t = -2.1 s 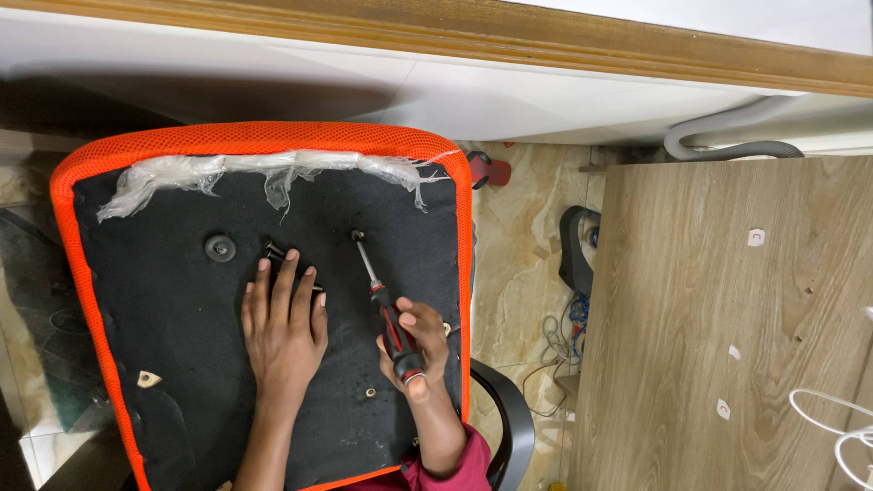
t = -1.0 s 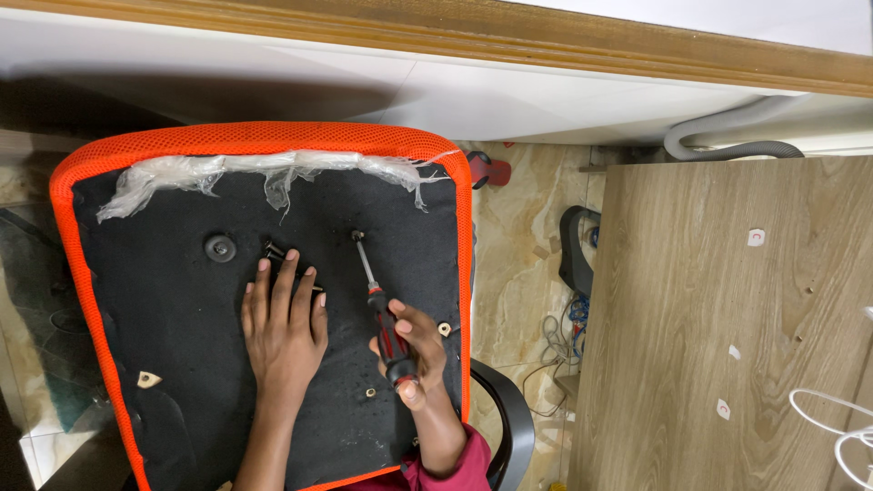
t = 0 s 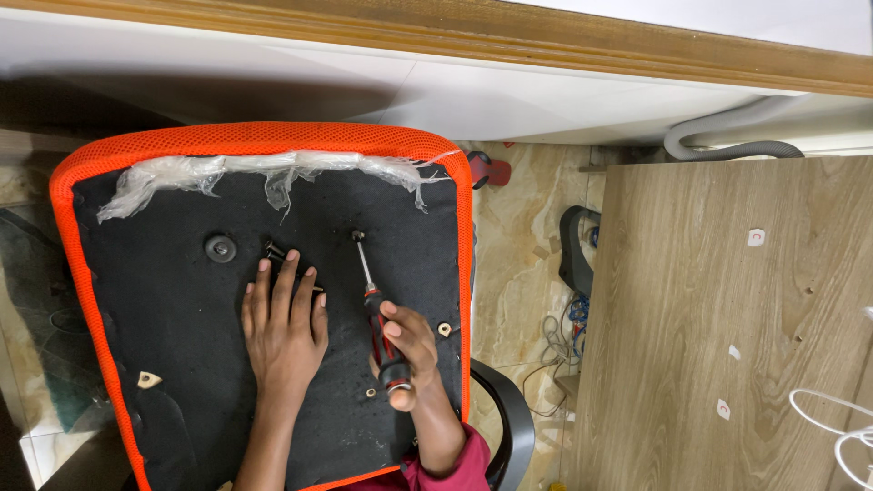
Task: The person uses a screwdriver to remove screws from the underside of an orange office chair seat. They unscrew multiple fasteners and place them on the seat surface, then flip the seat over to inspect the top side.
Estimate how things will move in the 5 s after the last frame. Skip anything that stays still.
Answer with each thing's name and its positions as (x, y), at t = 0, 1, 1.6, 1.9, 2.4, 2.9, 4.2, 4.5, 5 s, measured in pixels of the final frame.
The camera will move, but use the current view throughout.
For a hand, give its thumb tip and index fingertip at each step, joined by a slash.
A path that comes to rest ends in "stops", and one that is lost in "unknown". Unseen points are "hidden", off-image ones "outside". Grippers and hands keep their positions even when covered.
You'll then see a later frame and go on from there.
red and black screwdriver: (381, 325) (385, 323) (380, 324) (387, 324) (379, 325) (387, 310) (383, 287) (382, 289) (375, 295)
left hand: (323, 297)/(310, 272) (322, 297)/(311, 271) (321, 297)/(309, 272) (322, 297)/(309, 272) (337, 289)/(335, 271) (359, 252)/(357, 228) (325, 273)/(326, 258) stops
right hand: (377, 356)/(408, 357) (378, 336)/(409, 379) (378, 363)/(404, 347) (382, 340)/(412, 381) (376, 373)/(395, 363) (374, 330)/(399, 368) (370, 297)/(400, 322) (372, 300)/(399, 331) (359, 304)/(386, 332)

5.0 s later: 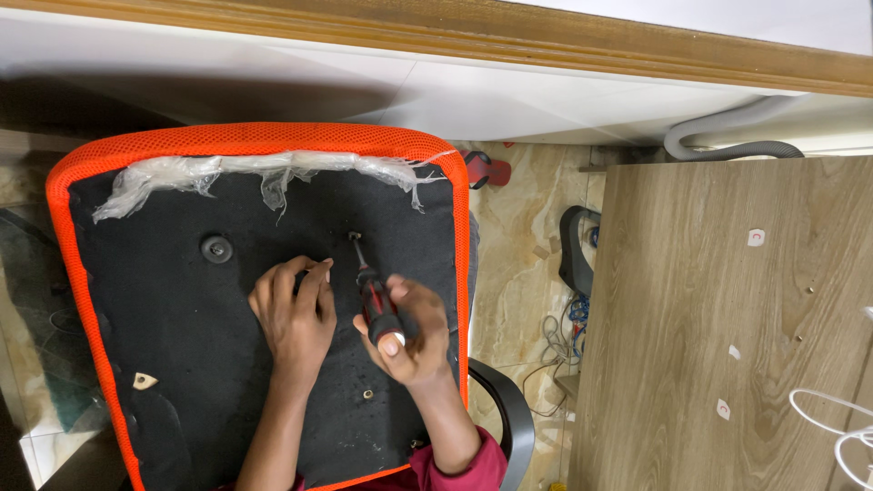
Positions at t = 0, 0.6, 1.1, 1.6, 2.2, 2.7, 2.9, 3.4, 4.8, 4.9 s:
red and black screwdriver: (375, 297) (379, 297) (383, 303) (398, 300) (430, 294) (422, 321) (422, 321) (432, 315) (404, 294) (398, 289)
orange chair seat with black underside: (270, 311) (270, 311) (278, 310) (288, 307) (305, 310) (310, 311) (307, 313) (309, 311) (287, 308) (287, 308)
small metal screw: (353, 236) (354, 236) (363, 236) (372, 235) (390, 238) (395, 242) (394, 243) (394, 240) (369, 232) (371, 231)
left hand: (325, 275)/(325, 262) (331, 279)/(330, 265) (342, 283)/(344, 265) (353, 281)/(358, 264) (375, 285)/(378, 266) (378, 291)/(381, 272) (377, 294)/(381, 277) (380, 299)/(383, 282) (396, 288)/(407, 262) (396, 290)/(402, 257)
right hand: (358, 307)/(386, 335) (365, 310)/(396, 324) (373, 309)/(395, 342) (387, 312)/(414, 312) (420, 303)/(458, 332) (407, 322)/(452, 348) (412, 326)/(451, 369) (420, 315)/(472, 360) (388, 316)/(419, 279) (394, 328)/(401, 297)

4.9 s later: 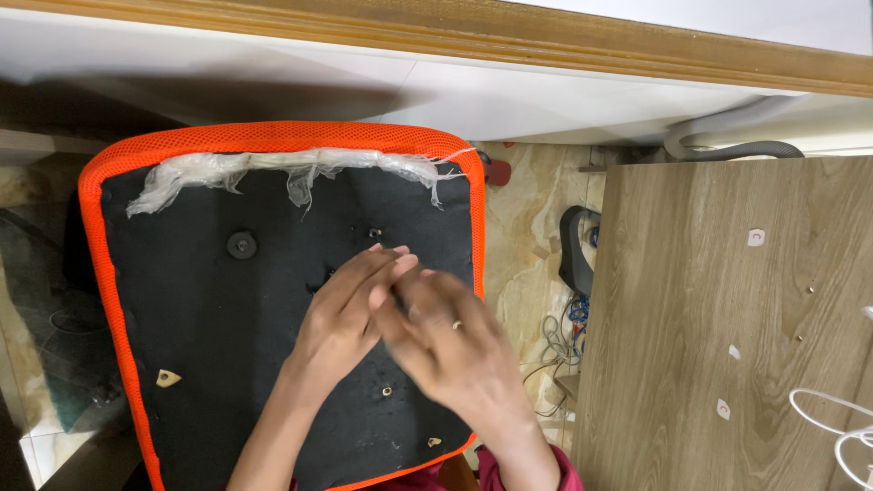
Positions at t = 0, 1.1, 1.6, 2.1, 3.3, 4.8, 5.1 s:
red and black screwdriver: (401, 289) (406, 289) (422, 263) (412, 288) (410, 315) stops
left hand: (399, 290)/(405, 257) (399, 286)/(405, 260) (376, 260)/(376, 228) (368, 265)/(361, 258) (362, 285)/(360, 271) (356, 298)/(356, 285) (357, 301)/(357, 287)
right hand: (398, 328)/(404, 297) (406, 318)/(398, 290) (409, 278)/(450, 279) (401, 293)/(443, 318) (399, 320)/(443, 372) (411, 313)/(460, 365) (407, 321)/(454, 363)

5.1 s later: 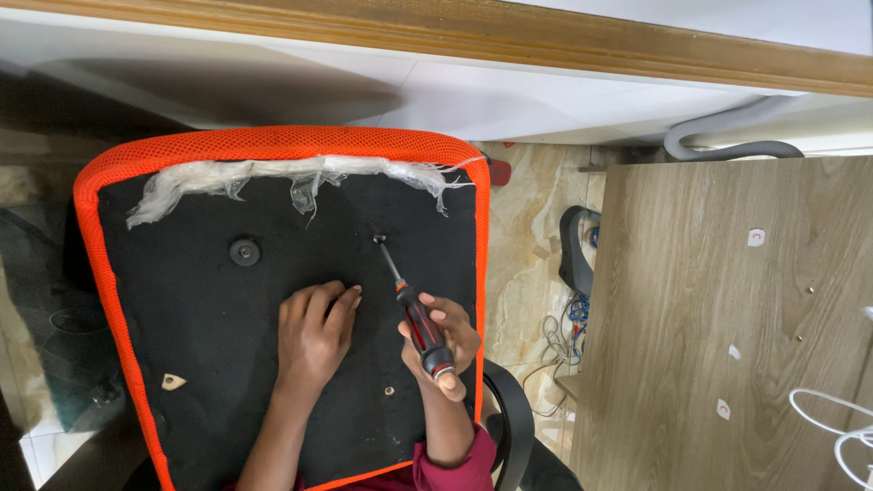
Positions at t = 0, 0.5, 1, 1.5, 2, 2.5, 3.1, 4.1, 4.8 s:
right hand: (406, 321)/(453, 363) (411, 325)/(458, 374) (409, 321)/(456, 371) (411, 323)/(457, 376) (413, 324)/(457, 369) (420, 322)/(468, 366) (419, 339)/(464, 339) (427, 340)/(479, 338) (419, 342)/(469, 327)

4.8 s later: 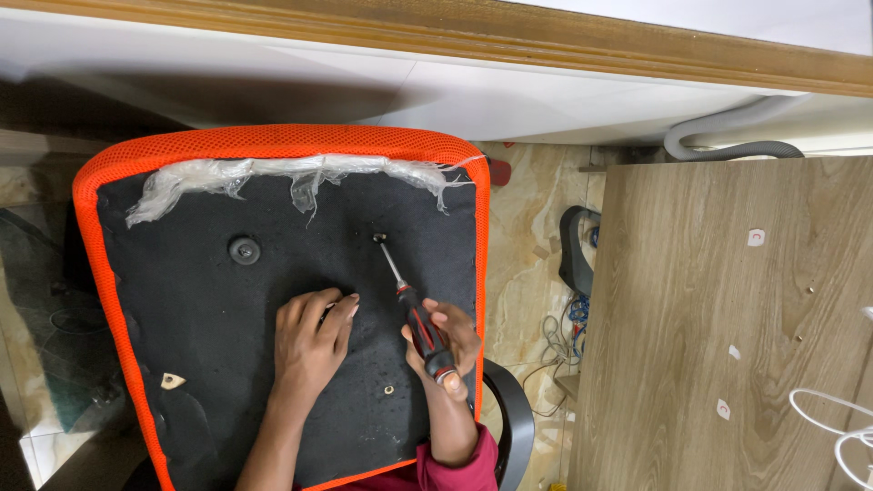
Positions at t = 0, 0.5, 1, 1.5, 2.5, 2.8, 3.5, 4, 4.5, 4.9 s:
red and black screwdriver: (416, 315) (420, 310) (406, 320) (408, 319) (409, 313) (403, 318) (397, 322) (404, 319) (402, 295) (376, 276)
right hand: (419, 343)/(469, 328) (416, 319)/(452, 334) (402, 356)/(439, 343) (399, 328)/(431, 360) (410, 344)/(445, 334) (396, 333)/(427, 336) (384, 339)/(420, 353) (390, 329)/(424, 349) (405, 304)/(419, 327) (365, 282)/(370, 285)

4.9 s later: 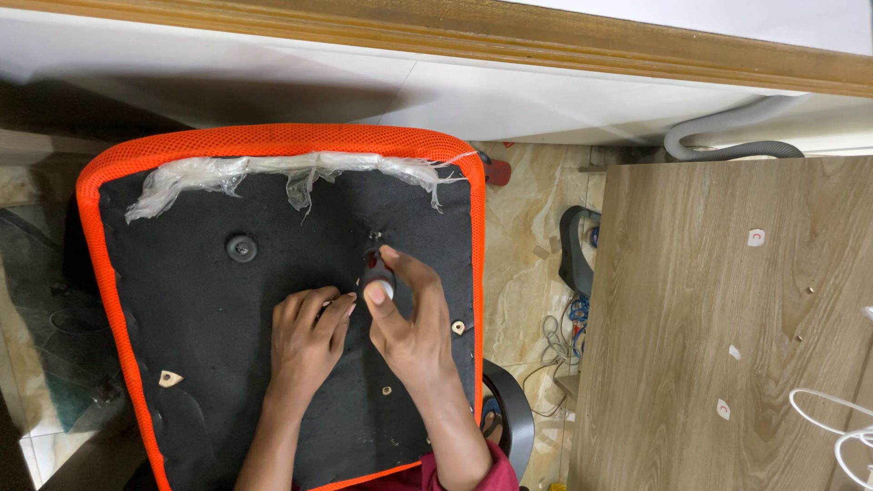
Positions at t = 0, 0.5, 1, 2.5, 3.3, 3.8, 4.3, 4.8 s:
red and black screwdriver: (378, 276) (384, 279) (446, 250) (421, 250) (407, 219) (422, 223) (428, 260) (370, 315)
orange chair seat with black underside: (291, 310) (292, 310) (314, 299) (308, 292) (307, 291) (306, 289) (303, 291) (286, 308)
small metal screw: (375, 235) (377, 234) (397, 227) hidden hidden hidden (385, 215) (361, 228)
left hand: (350, 310)/(350, 295) (351, 311)/(352, 295) (373, 299)/(377, 287) (368, 294)/(371, 282) (369, 294)/(370, 280) (369, 291)/(371, 278) (364, 293)/(365, 280) (354, 337)/(346, 302)
right hand: (367, 281)/(373, 285) (369, 279)/(381, 286) (440, 262)/(481, 248) (374, 256)/(380, 258) (362, 217)/(387, 241) (399, 184)/(401, 234) (439, 227)/(406, 256) (280, 389)/(305, 378)

